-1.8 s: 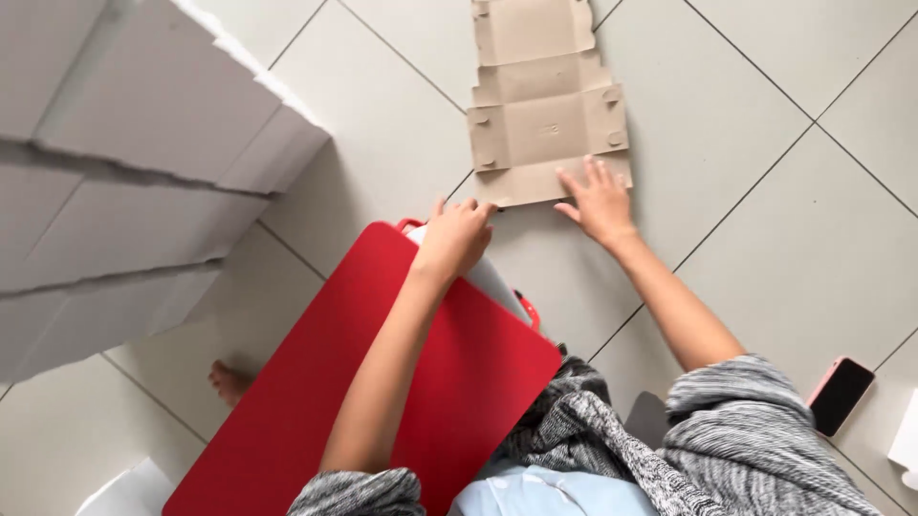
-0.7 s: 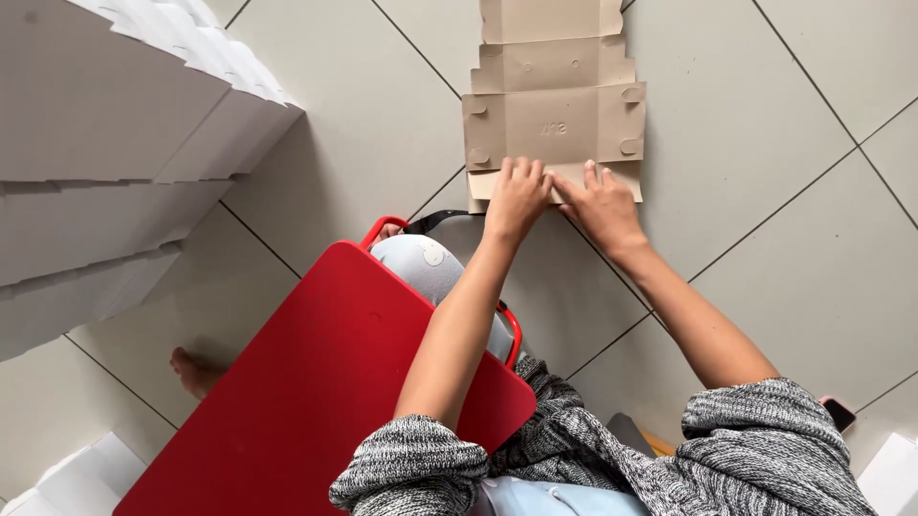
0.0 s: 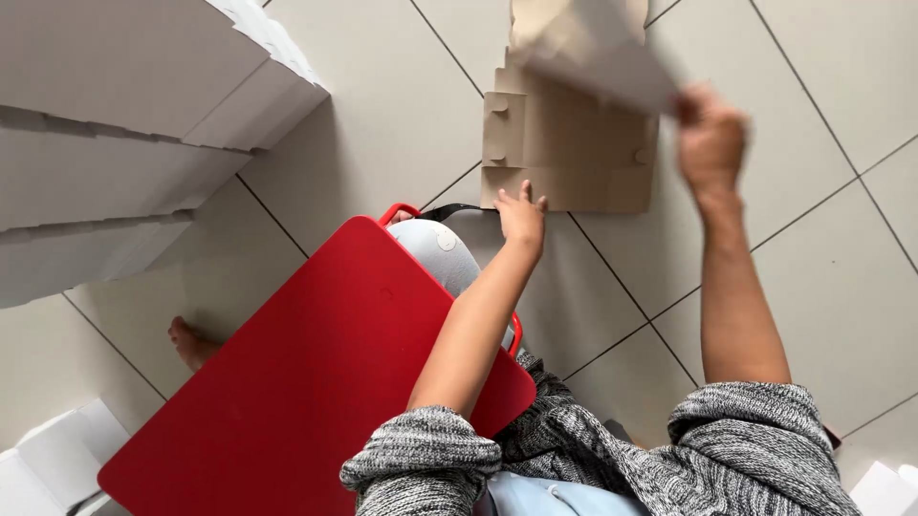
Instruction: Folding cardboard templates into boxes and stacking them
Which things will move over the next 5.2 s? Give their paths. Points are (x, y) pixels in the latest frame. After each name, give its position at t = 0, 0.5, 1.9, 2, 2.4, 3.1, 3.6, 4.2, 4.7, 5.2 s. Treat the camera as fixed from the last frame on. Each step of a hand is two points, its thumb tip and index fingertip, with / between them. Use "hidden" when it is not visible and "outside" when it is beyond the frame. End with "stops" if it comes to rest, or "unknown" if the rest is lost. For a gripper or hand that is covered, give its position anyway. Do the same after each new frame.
white and brown cardboard box template: (591, 46) (784, 101) (296, 387) (301, 388) (303, 422) (335, 400) (345, 404) (342, 404) (346, 391) (287, 395)
left hand: (524, 222)/(537, 200) (530, 171)/(557, 170) (394, 500)/(348, 462) (386, 503)/(349, 472) outside (314, 428)/(267, 417) (311, 429)/(257, 420) (324, 407)/(278, 386) (324, 373)/(279, 356) (218, 430)/(210, 423)
right hand: (681, 101)/(676, 100) (787, 246)/(789, 246) (424, 414)/(387, 379) (441, 434)/(396, 393) (441, 422)/(425, 405) (369, 395)/(335, 368) (305, 399)/(290, 355) (318, 395)/(289, 377) (337, 349)/(309, 328) (310, 355)/(298, 341)

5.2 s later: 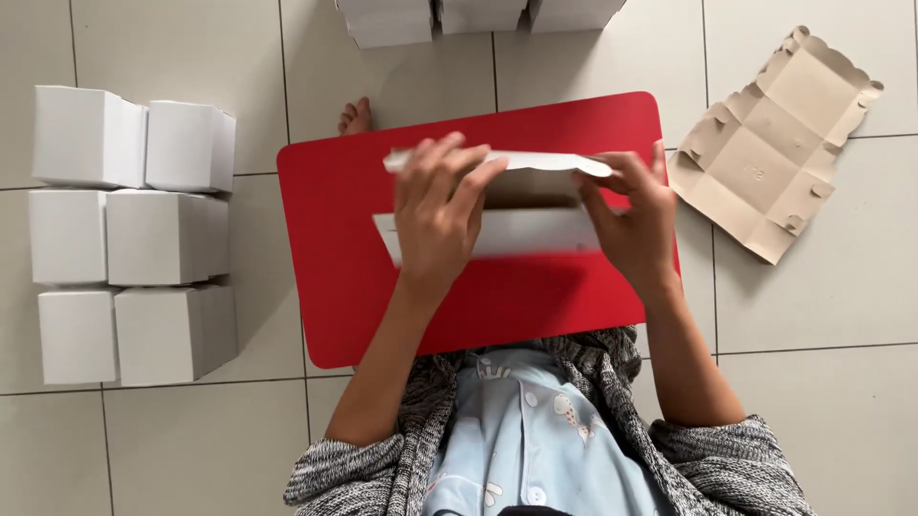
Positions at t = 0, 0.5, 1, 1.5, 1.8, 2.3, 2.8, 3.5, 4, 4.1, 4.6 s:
white and brown cardboard box template: (505, 201) (485, 219) (446, 221) (445, 213) (439, 213) (461, 228) (491, 254) (471, 252) (461, 244) (449, 238) (449, 190)
left hand: (492, 172)/(504, 160) (564, 251)/(535, 234) (512, 263)/(513, 256) (511, 262)/(514, 252) (514, 266)/(510, 250) (477, 304)/(473, 323) (465, 376)/(440, 256) (509, 338)/(494, 283) (510, 325)/(513, 284) (504, 319)/(529, 278) (455, 310)/(433, 240)
right hand: (576, 180)/(587, 160) (566, 223)/(572, 235) (523, 250)/(531, 266) (516, 252)/(522, 268) (511, 258)/(515, 261) (601, 183)/(610, 114) (559, 263)/(568, 244) (530, 283)/(542, 289) (510, 290)/(505, 258) (528, 293)/(522, 225) (463, 342)/(448, 289)

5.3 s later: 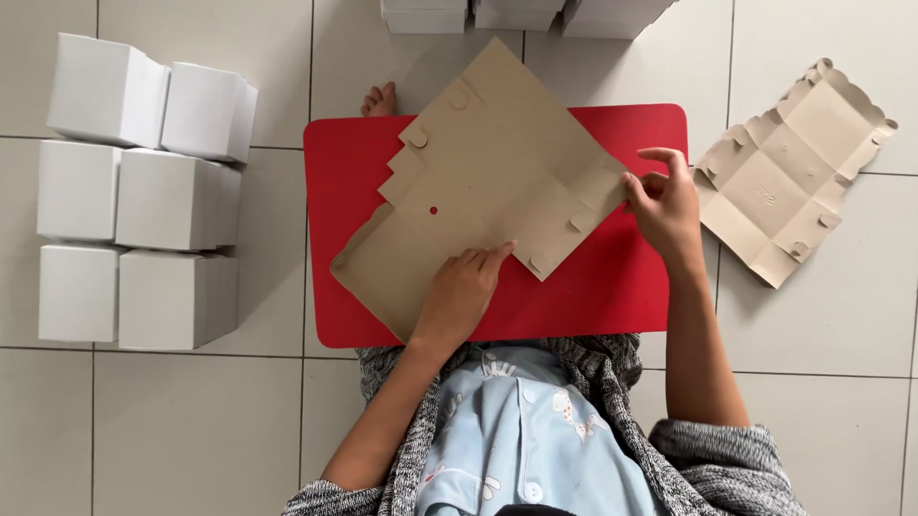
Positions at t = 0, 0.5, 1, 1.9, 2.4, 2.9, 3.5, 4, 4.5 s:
white and brown cardboard box template: (473, 193) (473, 190) (450, 221) (480, 218) (478, 221) (492, 213) (485, 213) (484, 203) (503, 186)
left hand: (493, 269)/(509, 243) (489, 266)/(508, 240) (512, 274)/(515, 265) (531, 287)/(538, 274) (525, 292)/(541, 278) (533, 315)/(550, 260) (534, 280)/(535, 259) (531, 272)/(541, 255) (536, 270)/(546, 249)
right hand: (626, 180)/(641, 154) (600, 182)/(609, 142) (511, 301)/(514, 237) (546, 285)/(554, 289) (543, 289)/(546, 283) (550, 276)/(569, 268) (561, 270)/(566, 256) (558, 274)/(558, 266) (556, 274)/(557, 267)

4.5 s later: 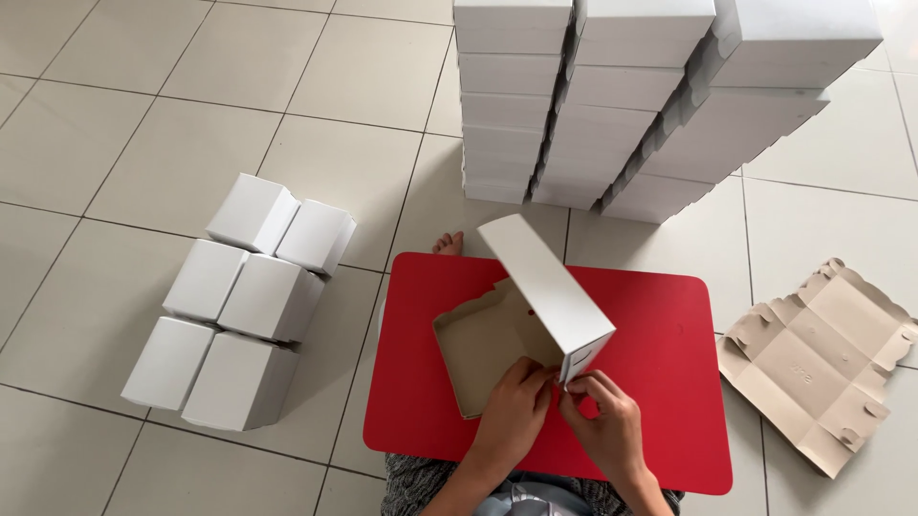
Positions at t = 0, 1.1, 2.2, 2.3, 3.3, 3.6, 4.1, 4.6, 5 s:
white and brown cardboard box template: (524, 315) (503, 292) (463, 304) (459, 307) (524, 353) (531, 353) (503, 354) (508, 348) (499, 358)
left hand: (550, 390)/(559, 372) (521, 344)/(526, 336) (497, 360)/(493, 362) (489, 368)/(491, 365) (581, 418)/(562, 394) (551, 395)/(536, 401) (509, 343)/(519, 346) (492, 330)/(494, 337) (501, 363)/(502, 352)
right hand: (566, 398)/(567, 391) (537, 349)/(540, 345) (558, 337)/(572, 304) (552, 339)/(557, 312) (580, 354)/(571, 287) (607, 334)/(575, 293) (556, 355)/(550, 308) (576, 344)/(554, 302) (510, 360)/(523, 333)

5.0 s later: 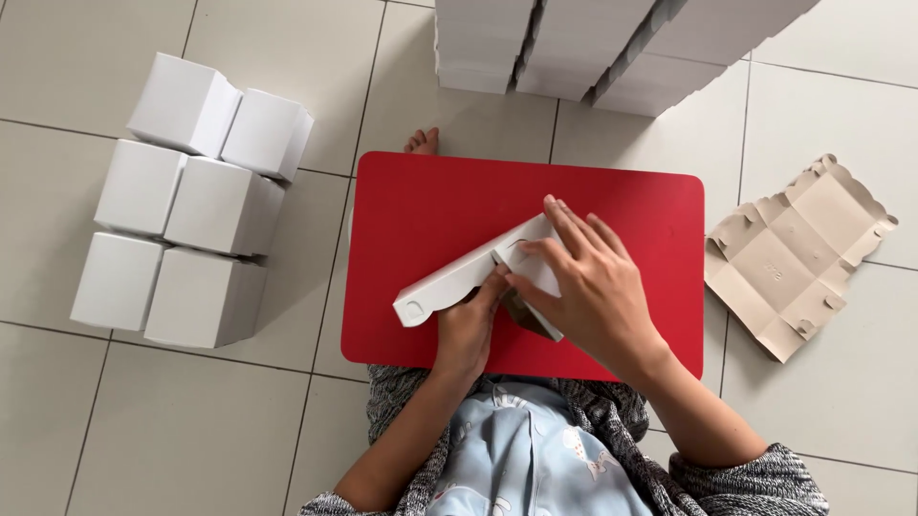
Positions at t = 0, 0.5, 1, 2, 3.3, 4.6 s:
white and brown cardboard box template: (502, 272) (499, 273) (493, 269) (494, 274) (469, 268) (458, 261)
left hand: (504, 277)/(506, 264) (509, 259)/(513, 255) (513, 262)/(515, 255) (498, 249)/(518, 257) (519, 293)/(510, 271) (507, 300)/(510, 272)
right hand: (513, 276)/(530, 246) (529, 255)/(530, 256) (523, 259)/(524, 258) (533, 258)/(523, 254) (530, 256)/(530, 260) (513, 261)/(516, 245)

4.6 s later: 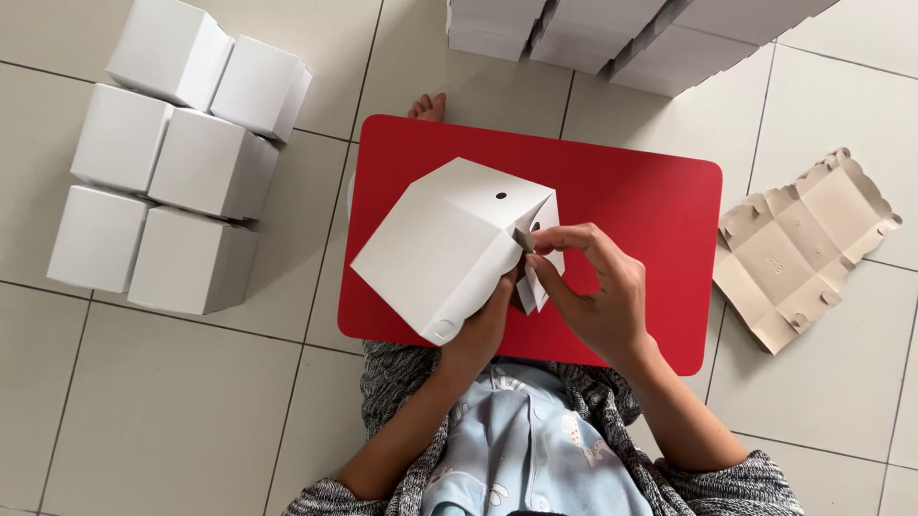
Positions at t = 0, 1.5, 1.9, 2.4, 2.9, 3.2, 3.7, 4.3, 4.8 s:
white and brown cardboard box template: (466, 247) (482, 246) (488, 243) (483, 233) (483, 232) (481, 227) (481, 277) (507, 284) (508, 271)
left hand: (511, 288)/(517, 260) (510, 274)/(503, 246) (517, 266)/(509, 234) (521, 263)/(512, 231) (521, 264)/(512, 230) (499, 263)/(493, 226) (315, 236)/(368, 205) (466, 283)/(471, 229) (461, 277)/(469, 226)
right hand: (530, 253)/(536, 238) (536, 275)/(549, 256) (552, 257)/(558, 263) (547, 253)/(553, 264) (537, 262)/(543, 269) (521, 281)/(526, 253) (594, 226)/(571, 217) (516, 371)/(522, 255) (512, 359)/(519, 297)

